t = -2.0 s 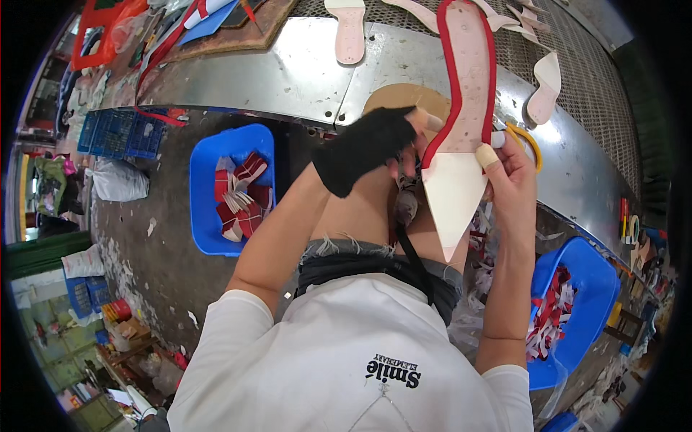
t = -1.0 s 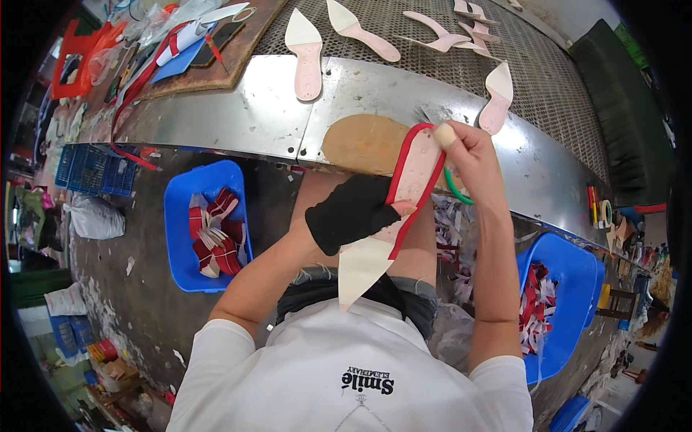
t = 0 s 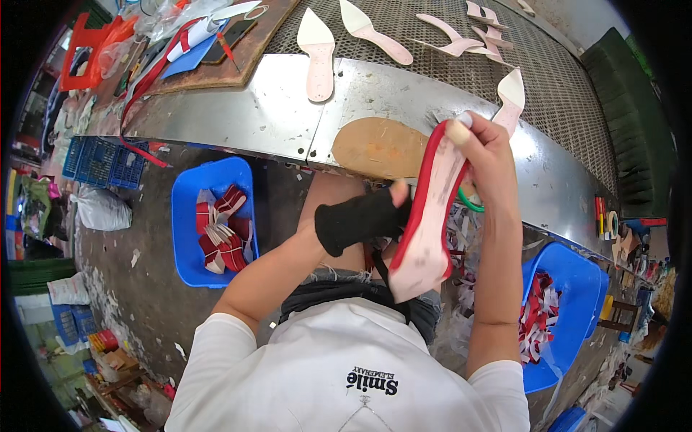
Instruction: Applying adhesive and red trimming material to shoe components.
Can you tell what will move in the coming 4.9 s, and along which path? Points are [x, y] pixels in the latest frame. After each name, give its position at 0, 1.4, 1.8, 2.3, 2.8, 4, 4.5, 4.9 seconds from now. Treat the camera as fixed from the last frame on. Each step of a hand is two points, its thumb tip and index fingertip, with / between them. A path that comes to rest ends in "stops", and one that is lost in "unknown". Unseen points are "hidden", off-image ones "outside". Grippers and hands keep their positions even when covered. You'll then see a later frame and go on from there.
pointed insole with red trim: [432, 211] [416, 172] [411, 178] [427, 116] [429, 168] [420, 160] [544, 158] [543, 168]
left hand: [414, 196]/[434, 197] [406, 210]/[401, 188] [398, 212]/[399, 192] [372, 116]/[385, 116] [413, 159]/[419, 151] [404, 157]/[401, 134] [399, 197]/[405, 188] [348, 220]/[354, 217]
right hand: [450, 123]/[435, 129] [442, 126]/[474, 103] [429, 132]/[459, 94] [431, 181]/[425, 172] [472, 152]/[456, 155] [420, 207]/[445, 165] [527, 181]/[545, 181] [553, 277]/[556, 278]

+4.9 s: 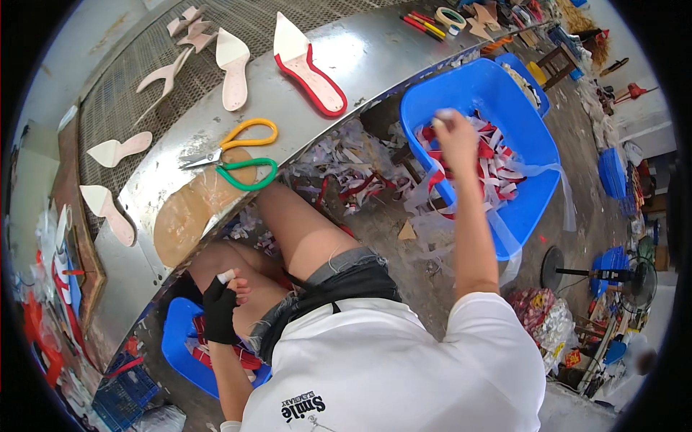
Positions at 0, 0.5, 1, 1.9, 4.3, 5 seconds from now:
red trim strip with pale backing: hidden hidden hidden hidden [255, 171] [134, 318]
red trim strip: hidden hidden hidden hidden [338, 216] [210, 332]
left hand: [232, 281]/[237, 272] [248, 267]/[253, 260] [273, 263]/[280, 256] [303, 249]/[275, 197] [222, 101]/[241, 66] [98, 345]/[99, 307]
right hand: [434, 120]/[440, 115] [415, 204]/[418, 201] [468, 171]/[471, 167] [414, 167]/[398, 160] unknown

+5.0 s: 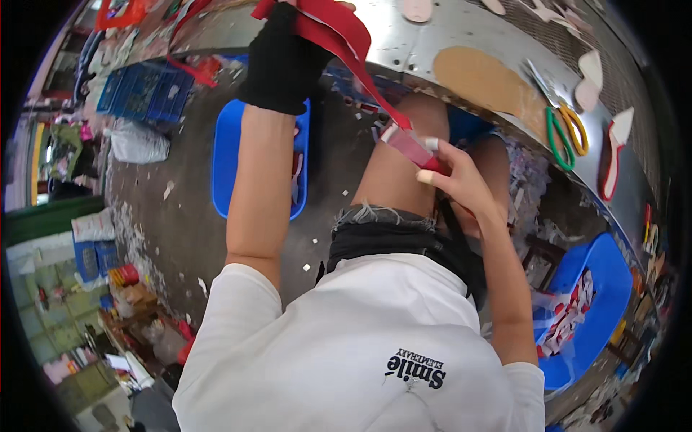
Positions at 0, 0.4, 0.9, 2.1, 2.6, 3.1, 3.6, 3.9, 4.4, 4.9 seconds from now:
red trim strip with pale backing: [344, 43] [313, 97] [362, 99] [469, 143] [470, 137] [441, 72] [427, 116] [447, 173] [416, 169] [456, 162]
red trim strip: [424, 160] [553, 201] [571, 279] [593, 278] stops
left hand: outside [286, 75]/[315, 74] [347, 75]/[357, 80] [481, 173]/[480, 133] [452, 117]/[453, 115] [401, 36]/[405, 41] [215, 44]/[225, 39] [151, 124]/[158, 117] [265, 108]/[268, 97] [431, 163]/[429, 151]
right hand: [418, 174]/[419, 144] [574, 214]/[574, 208] [651, 306]/[653, 305] [496, 156]/[491, 149] [497, 155]/[491, 147] [537, 158]/[541, 116] [602, 184]/[604, 171] [625, 279]/[627, 275] [515, 213]/[523, 197] [581, 191]/[577, 187]

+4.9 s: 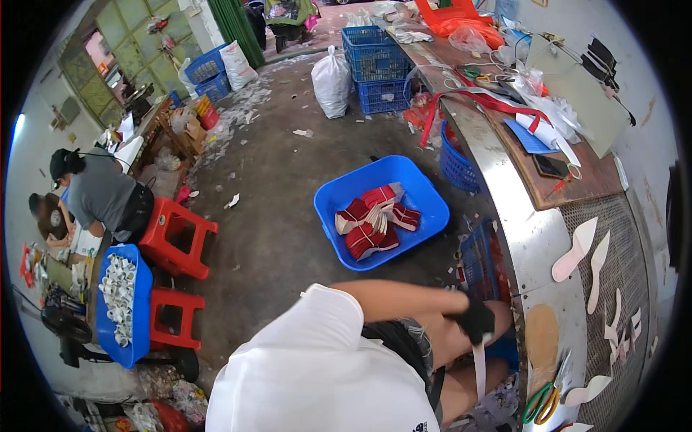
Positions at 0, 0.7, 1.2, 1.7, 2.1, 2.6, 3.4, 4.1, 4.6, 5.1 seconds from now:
scissors with green and yellow handles: [551, 391] [551, 391] [551, 391] [551, 391] [551, 391] [551, 391] [547, 389] [482, 412] [526, 410] [560, 394]
red trim strip with pale backing: [479, 362] [459, 386] [454, 375] [468, 373] [493, 392] [511, 382] [518, 364] [508, 373] [503, 374] [498, 367]
left hand: [469, 349]/[474, 341] [442, 377]/[467, 370] [441, 331]/[439, 324] [465, 340]/[494, 333] [498, 377]/[505, 375] [522, 375]/[535, 375] [516, 365]/[501, 378] [504, 372]/[487, 383] [499, 377]/[487, 386] [496, 371]/[485, 380]
right hand: outside outside/[469, 431] outside [460, 413]/[463, 416] outside [507, 394]/[526, 380] [537, 410]/[548, 405] [458, 416]/[470, 413] [500, 416]/[514, 424] [574, 402]/[570, 411]

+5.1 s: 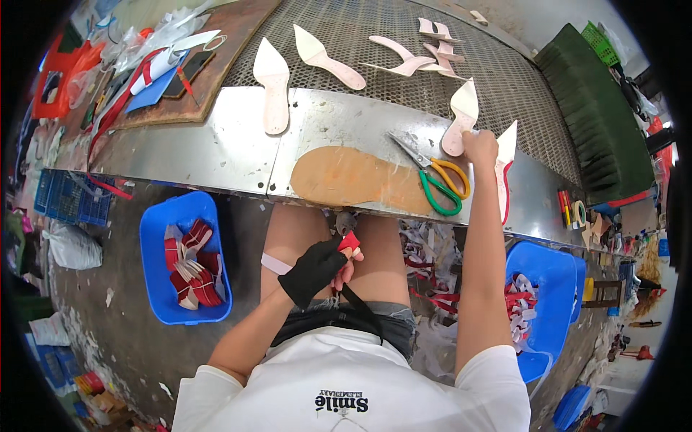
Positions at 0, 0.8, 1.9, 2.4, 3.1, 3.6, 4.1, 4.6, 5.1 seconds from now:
pink insole with white pointed toe: [462, 117] [355, 158] [358, 151] [358, 151] [337, 160] [338, 160] [343, 163] [345, 164] [349, 166]
red trim strip with pale backing: [348, 244] [368, 245] [395, 256] [405, 296] [387, 280] [378, 259] [374, 249] [382, 247] [392, 249]
left hand: [349, 252]/[358, 262] [367, 255]/[375, 264] [344, 285]/[350, 268] [302, 172]/[283, 168] [323, 151]/[315, 123] [326, 158]/[323, 139] [329, 152]/[325, 137] [325, 150]/[334, 140] [339, 151]/[346, 132]
right hand: [466, 134]/[475, 140] [394, 177]/[397, 169] [545, 228]/[541, 210] [573, 229]/[574, 216] [390, 191]/[386, 184] [350, 143]/[354, 142] [352, 143]/[358, 137] [367, 155]/[369, 152] [374, 165]/[378, 161]

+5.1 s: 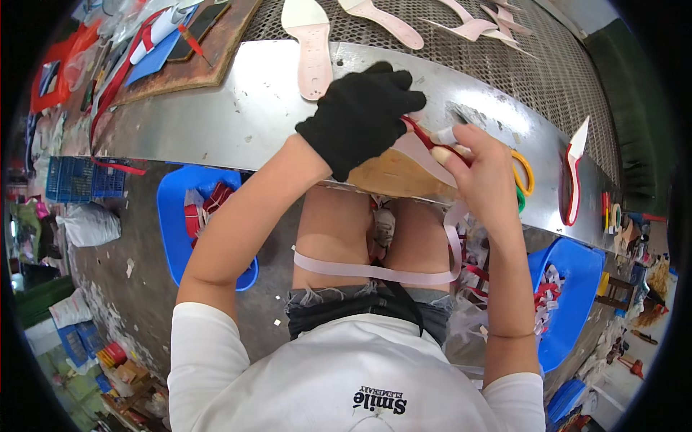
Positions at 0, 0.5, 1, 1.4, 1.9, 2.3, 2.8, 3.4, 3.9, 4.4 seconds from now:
pink insole with white pointed toe: [407, 143] [417, 159] [374, 153] [367, 220] [408, 208] [416, 215] [417, 206] [389, 205] [385, 224] [377, 217]
scissors with green and yellow handles: [515, 173] [515, 173] [515, 173] [515, 173] [515, 173] [515, 173] [515, 173] [515, 173] [499, 162] [497, 211]
red trim strip with pale backing: [454, 254] [476, 254] [482, 268] [481, 196] [460, 185] [439, 176] [452, 149] [367, 134] [357, 150] [331, 148]
left hand: [398, 127]/[408, 103] [426, 149]/[424, 131] [436, 186]/[441, 168] [407, 234]/[403, 195] [423, 177]/[424, 170] [420, 169]/[426, 162] [448, 161]/[439, 125] [395, 184]/[404, 187] [378, 186]/[396, 189] [353, 181]/[380, 190]
right hand: [442, 150]/[447, 145] [473, 180]/[480, 167] [463, 191]/[468, 180] [530, 204]/[522, 199] [463, 225]/[465, 214] [440, 219]/[451, 204] [435, 214]/[441, 204] [445, 213]/[441, 203] [511, 176]/[518, 158] [474, 243]/[480, 208]

